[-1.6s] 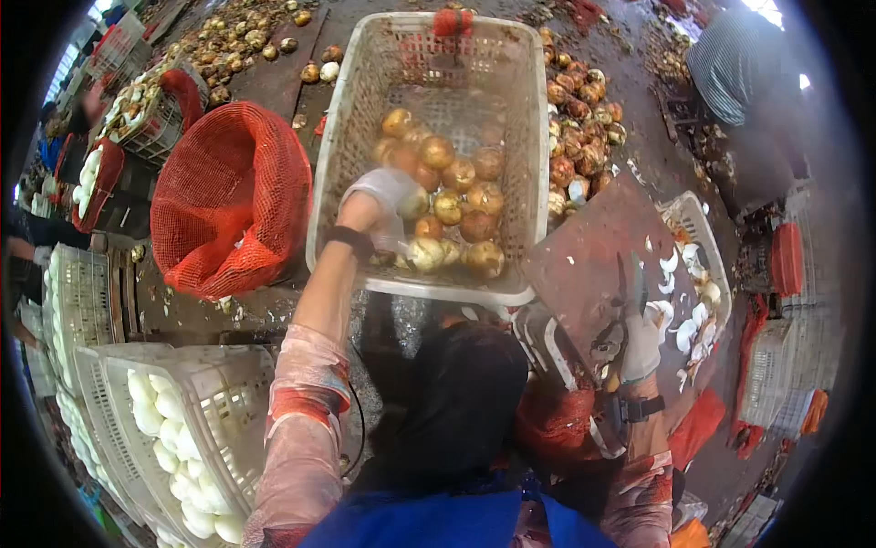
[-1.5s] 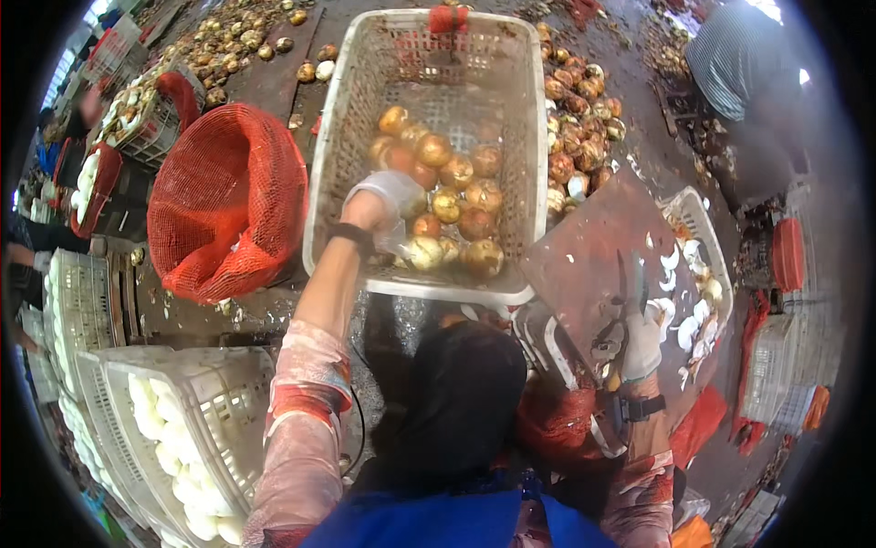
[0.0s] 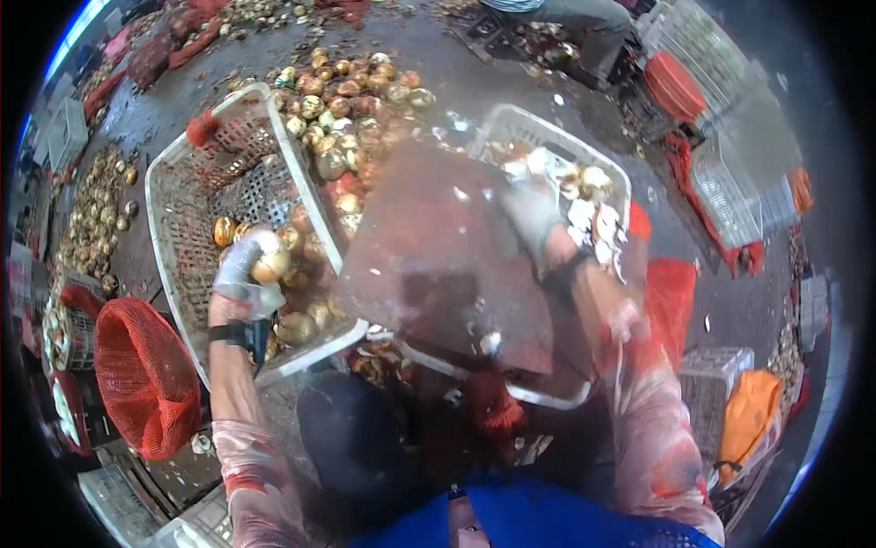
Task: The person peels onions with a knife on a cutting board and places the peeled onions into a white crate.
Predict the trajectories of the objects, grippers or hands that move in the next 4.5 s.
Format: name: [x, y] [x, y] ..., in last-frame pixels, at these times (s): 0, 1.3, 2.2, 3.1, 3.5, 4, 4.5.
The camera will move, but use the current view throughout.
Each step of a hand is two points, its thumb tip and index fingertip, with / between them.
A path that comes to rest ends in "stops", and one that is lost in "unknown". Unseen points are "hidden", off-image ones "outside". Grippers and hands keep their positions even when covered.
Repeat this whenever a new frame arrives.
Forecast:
dark-bladed knife: hidden [492, 276] [485, 282] [480, 299] [486, 288] [474, 282] [485, 279]
medium onion: [268, 256] [456, 255] [451, 250] [447, 272] [470, 277] [453, 287] [459, 275]
left hand: [259, 242]/[269, 229] [446, 238]/[462, 207] [452, 234]/[457, 207] [469, 241]/[461, 233] [494, 255]/[479, 247] [471, 245]/[460, 239] [475, 246]/[464, 234]
right hand: [501, 192]/[498, 200] [507, 309]/[494, 299] [505, 305]/[485, 290] [494, 304]/[497, 304] [510, 295]/[503, 294] [489, 292]/[489, 286] [522, 290]/[521, 282]

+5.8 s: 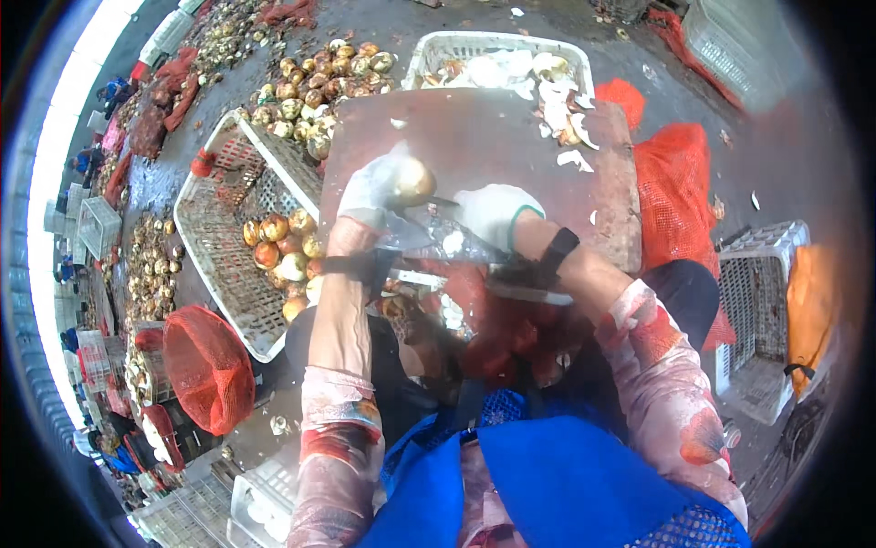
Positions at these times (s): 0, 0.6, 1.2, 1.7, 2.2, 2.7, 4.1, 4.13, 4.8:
dark-bladed knife: [443, 203] [412, 175] [381, 162] [515, 82] [493, 88] [517, 99] [410, 185] [411, 184] [446, 185]
medium onion: [412, 182] [354, 150] [334, 134] [407, 134] [445, 108] [374, 128] [393, 160] [389, 157] [387, 178]
left hand: [394, 150]/[402, 143] [330, 87]/[364, 91] [311, 76]/[361, 70] [386, 80]/[429, 68] [420, 107]/[431, 89] [322, 97]/[383, 80] [400, 202]/[378, 163] [400, 202]/[377, 163] [371, 194]/[374, 156]
right hand: [459, 213]/[464, 212] [421, 201]/[430, 213] [425, 194]/[394, 188] [506, 131]/[482, 126] [471, 121]/[472, 106] [507, 105]/[482, 103] [470, 174]/[467, 172] [468, 176]/[468, 176] [488, 179]/[488, 172]

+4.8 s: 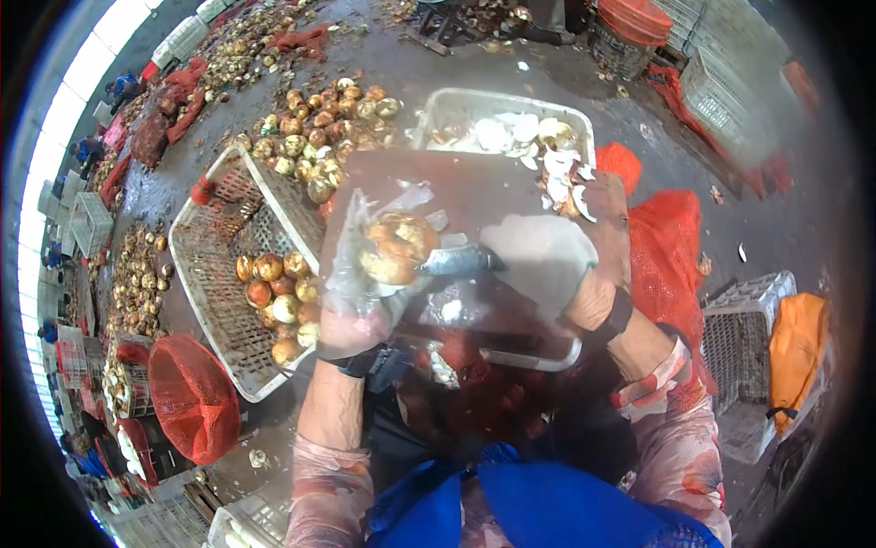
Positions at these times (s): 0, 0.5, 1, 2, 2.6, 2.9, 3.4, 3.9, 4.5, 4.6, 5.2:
dark-bladed knife: [456, 260] [465, 250] [451, 255] [436, 274] [462, 265] [510, 203] [455, 209] [466, 210] [434, 229] stops
medium onion: [400, 248] [389, 260] [403, 240] [408, 250] [410, 275] [402, 289] [430, 240] [436, 248] stops
left hand: [385, 265]/[386, 222] [321, 238]/[374, 224] [372, 205]/[407, 183] [380, 290]/[377, 240] [411, 301]/[404, 266] [394, 302]/[390, 251] [407, 238]/[418, 211] [442, 248]/[431, 212] [436, 268]/[423, 224] [442, 269]/[429, 228] [448, 268]/[429, 212]
right hand: [497, 258]/[497, 251] [486, 267]/[491, 250] [463, 280]/[464, 269] [470, 271]/[466, 260] [486, 264]/[486, 258] [519, 233]/[527, 221] [455, 256]/[458, 218] [466, 239]/[468, 230] [453, 257]/[454, 240] [450, 257]/[453, 234] [452, 251]/[449, 232]

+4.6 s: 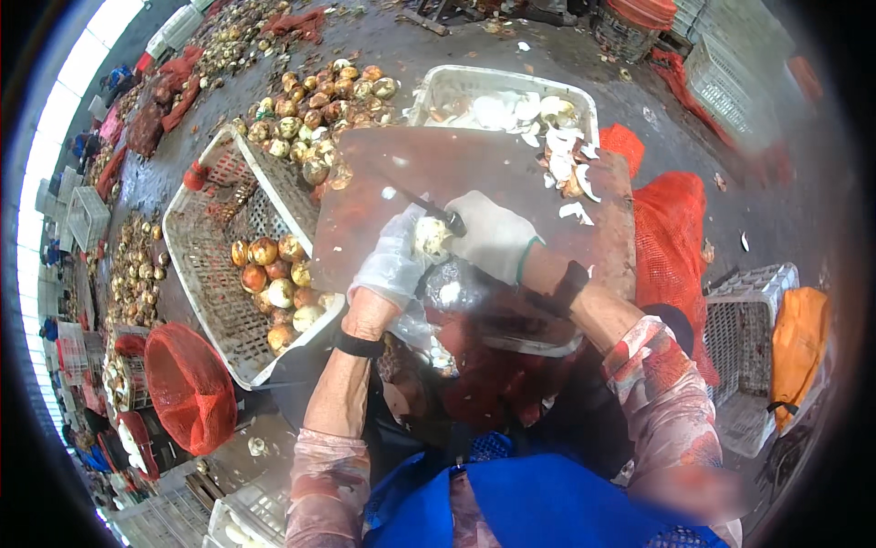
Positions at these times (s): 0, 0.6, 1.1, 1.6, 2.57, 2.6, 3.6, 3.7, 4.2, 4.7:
dark-bladed knife: [428, 207] [426, 211] [444, 242] [458, 222] [442, 217] [442, 216] [469, 220] [466, 223] [447, 217] [438, 213]
medium onion: [433, 237] [432, 234] [430, 228] [438, 226] [431, 245] [429, 246] [453, 255] [450, 254] [427, 242] [398, 246]
left hand: [439, 249]/[425, 207] [445, 247]/[425, 190] [443, 242]/[417, 200] [449, 236]/[429, 222] [443, 260]/[427, 217] [443, 257]/[427, 215] [475, 271]/[446, 206] [474, 264]/[440, 208] [426, 240]/[415, 193] [394, 248]/[384, 209]
right hand: [447, 236]/[450, 213] [448, 230]/[446, 211] [470, 266]/[477, 255] [481, 242]/[487, 234] [452, 239]/[461, 231] [454, 237]/[463, 231] [468, 238]/[473, 227] [470, 241]/[471, 229] [469, 231]/[471, 228] [461, 227]/[465, 226]

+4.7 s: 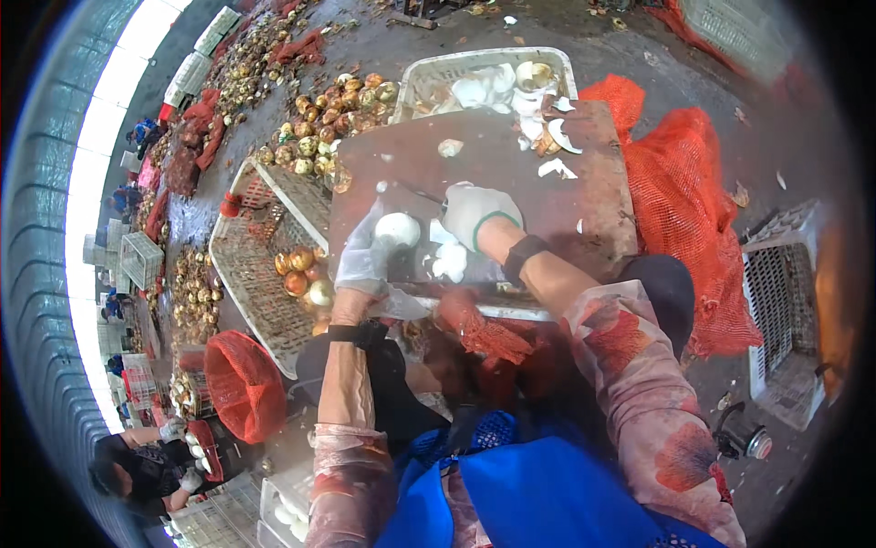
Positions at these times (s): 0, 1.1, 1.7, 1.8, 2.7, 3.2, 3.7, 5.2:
dark-bladed knife: [428, 197] [408, 209] [403, 207] [400, 209] [371, 226] [396, 239] [449, 153] [437, 129]
medium onion: [397, 233] [389, 235] [367, 222] [347, 224] [380, 201] [388, 217] [400, 177] [285, 226]
left hand: [392, 235]/[381, 203] [382, 229]/[382, 211] [348, 216]/[358, 196] [314, 221]/[332, 192] [390, 234]/[381, 212] [371, 224]/[402, 202] [373, 186]/[406, 171] [251, 224]/[266, 185]
right hand: [449, 206]/[458, 204] [432, 234]/[434, 233] [422, 226]/[427, 219] [420, 226]/[424, 215] [418, 220]/[413, 206] [451, 203]/[451, 195] [438, 185]/[441, 152] [476, 154]/[471, 188]

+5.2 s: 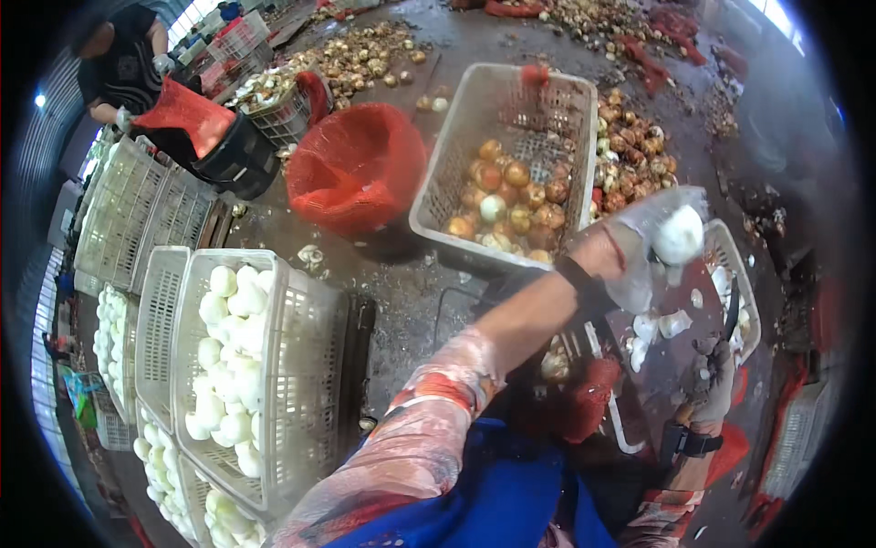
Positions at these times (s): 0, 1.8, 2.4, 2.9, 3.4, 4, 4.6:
dark-bladed knife: [732, 310] [721, 289] [711, 278] [707, 273] [706, 274] [703, 274] [651, 278]
pale yellow onion: [497, 244] [497, 244] [497, 244] [497, 244] [493, 249] [496, 254] [632, 265]
left hand: [678, 203]/[694, 198] [480, 195]/[492, 189] [485, 204]/[485, 203] [487, 224]/[485, 219] [507, 258]/[495, 259] [504, 252]/[487, 250] [626, 280]/[637, 237]
right hand: [723, 343]/[703, 350] [716, 301]/[710, 305] [711, 289]/[690, 296] [708, 286]/[691, 293] [706, 288]/[691, 293] [698, 288]/[685, 293] [648, 298]/[644, 299]

